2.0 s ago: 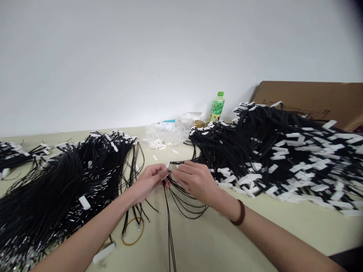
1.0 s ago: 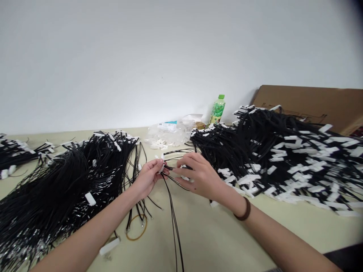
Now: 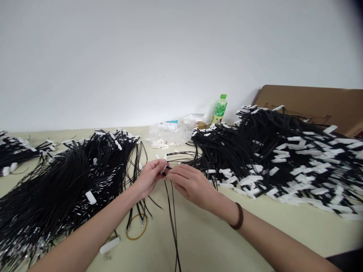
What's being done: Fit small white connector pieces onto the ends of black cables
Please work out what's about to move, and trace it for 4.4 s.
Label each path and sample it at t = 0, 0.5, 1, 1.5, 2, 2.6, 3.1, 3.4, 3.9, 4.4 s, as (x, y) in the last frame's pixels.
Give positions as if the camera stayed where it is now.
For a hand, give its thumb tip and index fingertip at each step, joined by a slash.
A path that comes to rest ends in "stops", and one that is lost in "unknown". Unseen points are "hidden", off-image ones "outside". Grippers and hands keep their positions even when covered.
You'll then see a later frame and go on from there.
bunch of thin black cables: (177, 180) (182, 177) (180, 176) (180, 178) (181, 179) (182, 185) (182, 186) stops
left hand: (169, 162)/(168, 168) (169, 161)/(169, 167) (168, 161)/(167, 167) (168, 161)/(167, 167) (170, 164)/(169, 168) (172, 165)/(171, 171) (172, 166)/(171, 171) (174, 167)/(171, 173) stops
right hand: (172, 180)/(166, 181) (227, 130)/(224, 126) (185, 165)/(185, 172) (185, 167)/(184, 172) (185, 166)/(187, 175) (181, 169)/(182, 176) (180, 169)/(179, 175) (180, 170)/(180, 176) (179, 170)/(180, 176) (178, 173)/(178, 178)

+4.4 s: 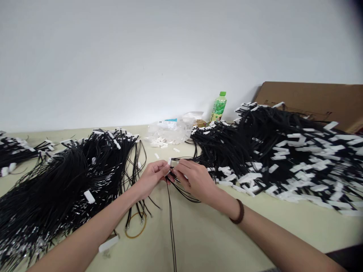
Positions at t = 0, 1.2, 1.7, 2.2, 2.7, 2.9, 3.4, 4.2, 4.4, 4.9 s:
small white connector: (169, 162) (163, 159) (162, 158) (161, 158) (161, 158) (162, 158) (164, 160) (168, 161) stops
bunch of thin black cables: (181, 187) (177, 177) (179, 173) (177, 173) (177, 173) (178, 174) (179, 180) (180, 185) stops
left hand: (173, 166)/(171, 173) (167, 160)/(167, 165) (167, 160)/(166, 165) (165, 159)/(165, 165) (165, 159)/(165, 166) (165, 160)/(166, 166) (169, 161)/(167, 167) (171, 163)/(169, 171) stops
right hand: (176, 171)/(177, 177) (170, 181)/(167, 185) (219, 130)/(214, 130) (185, 162)/(183, 164) (186, 163)/(183, 165) (187, 159)/(185, 163) (182, 165)/(180, 169) (178, 168)/(178, 173) stops

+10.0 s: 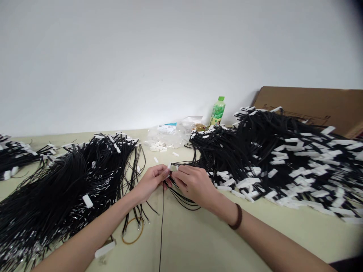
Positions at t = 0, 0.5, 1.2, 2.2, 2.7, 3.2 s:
right hand: (175, 176)/(177, 182) (175, 176)/(177, 182) (175, 176)/(177, 182) (177, 173)/(177, 178) (175, 172)/(173, 175) (175, 173)/(174, 177)

